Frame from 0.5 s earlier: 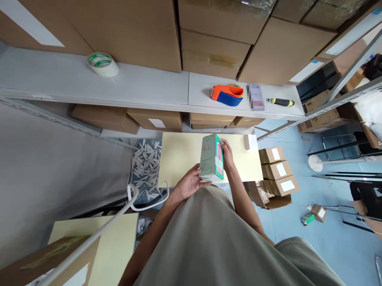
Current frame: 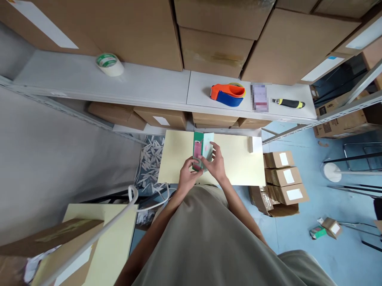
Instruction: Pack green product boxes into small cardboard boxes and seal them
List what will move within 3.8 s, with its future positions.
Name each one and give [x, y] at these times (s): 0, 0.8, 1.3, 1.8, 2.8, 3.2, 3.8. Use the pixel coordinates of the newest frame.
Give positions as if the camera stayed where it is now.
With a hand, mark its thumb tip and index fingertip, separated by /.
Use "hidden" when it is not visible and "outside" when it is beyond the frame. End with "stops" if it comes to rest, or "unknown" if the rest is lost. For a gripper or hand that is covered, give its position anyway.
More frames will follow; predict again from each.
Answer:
green product box with pink picture: [203, 150] [204, 153] [198, 155] [194, 156] stops
left hand: [203, 169]/[197, 164] [200, 173]/[194, 169] [197, 175]/[190, 171] [192, 173]/[188, 174] [190, 172]/[184, 169] [192, 174]/[191, 166] [195, 173]/[186, 166]
right hand: [201, 155]/[209, 142] [205, 156]/[208, 146] [199, 160]/[205, 151] [198, 160]/[202, 155] [200, 156]/[207, 148] [197, 156]/[200, 149] [194, 157]/[202, 148]

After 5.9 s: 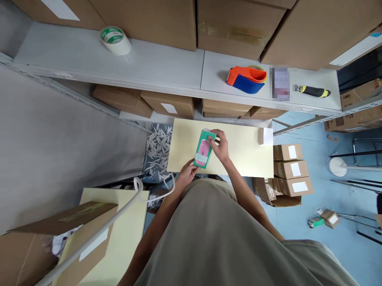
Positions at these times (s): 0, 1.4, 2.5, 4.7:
green product box with pink picture: [204, 149] [192, 158] [178, 138] [180, 139]
left hand: [201, 161]/[198, 158] [188, 153]/[185, 146] [181, 153]/[178, 152] outside
right hand: [209, 137]/[210, 133] [199, 152]/[198, 163] [177, 127]/[178, 124] outside/[122, 282]

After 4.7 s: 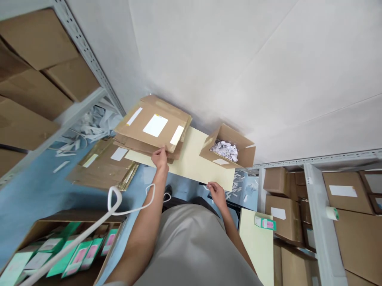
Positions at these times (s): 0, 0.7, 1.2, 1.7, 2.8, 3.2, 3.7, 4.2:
small brown cardboard box with white labels: [153, 124] [159, 121] [163, 119] hidden [291, 221] [300, 280] [278, 276] outside
right hand: [209, 185]/[207, 184] [208, 178]/[205, 177] [214, 178]/[211, 178] [211, 175]/[208, 175] outside/[297, 285] outside outside outside

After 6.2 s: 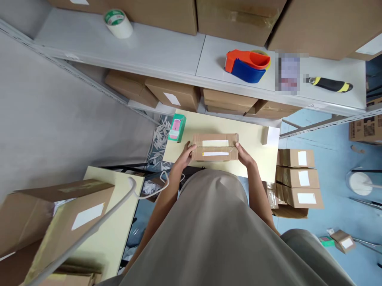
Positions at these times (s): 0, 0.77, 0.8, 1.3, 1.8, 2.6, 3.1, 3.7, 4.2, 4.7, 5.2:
orange and blue tape dispenser: [247, 66] [247, 66] [247, 66] [247, 66] [243, 64] [223, 129] [217, 145] [219, 155] [217, 155] [226, 138] [223, 136]
left hand: [196, 144]/[194, 141] [197, 142]/[201, 140] [197, 141]/[201, 140] [199, 141]/[192, 133] [227, 106]/[230, 92] [216, 144]/[214, 143] [205, 143]/[204, 138] [211, 145]/[213, 144] [208, 145]/[207, 146] [184, 130]/[183, 133] [186, 133]/[186, 136]
right hand: [236, 141]/[229, 140] [236, 140]/[226, 143] [236, 139]/[226, 142] [230, 140]/[234, 138] [241, 72]/[248, 57] [218, 137]/[217, 135] [214, 152]/[214, 149] [218, 163]/[220, 158] [215, 160]/[221, 160] [223, 143]/[233, 143] [218, 138]/[231, 141]

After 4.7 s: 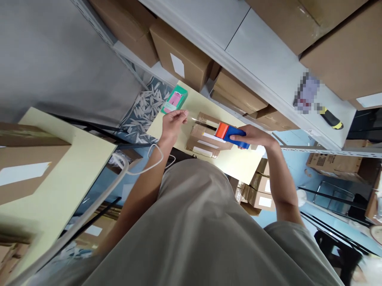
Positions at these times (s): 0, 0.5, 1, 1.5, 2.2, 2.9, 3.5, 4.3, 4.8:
small brown cardboard box with white labels: [208, 137] [208, 137] [208, 137] [208, 137] [208, 137] [207, 143] [211, 143] [214, 142] [216, 142]
orange and blue tape dispenser: [232, 135] [226, 131] [223, 134] [223, 135] [226, 136] [222, 137] [224, 138] [251, 147] [255, 149]
left hand: [188, 111]/[186, 113] [188, 114]/[185, 117] [192, 121]/[187, 125] [189, 117]/[184, 122] [190, 121]/[185, 124] [188, 130]/[181, 126] [203, 132]/[205, 124] stops
right hand: [229, 140]/[235, 142] [223, 132]/[232, 139] [218, 135]/[229, 140] [217, 136]/[225, 140] [220, 138]/[228, 142] [215, 138]/[225, 143] [216, 142]/[223, 145] [245, 151]/[253, 154] [246, 152]/[256, 155]

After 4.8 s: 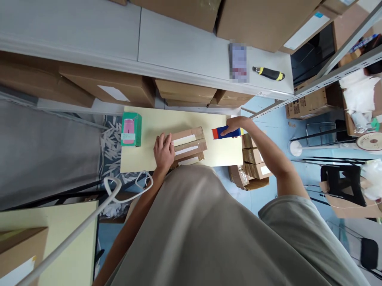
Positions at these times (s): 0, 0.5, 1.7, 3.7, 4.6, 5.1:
small brown cardboard box with white labels: [186, 147] [187, 147] [183, 159] [176, 152] [177, 149] [129, 181]
orange and blue tape dispenser: [226, 133] hidden [187, 49] [191, 51] stops
left hand: [173, 142]/[172, 134] [174, 143]/[171, 134] [178, 62]/[170, 22] [146, 142]/[144, 137] [173, 167]/[169, 150] [144, 186]/[116, 174]

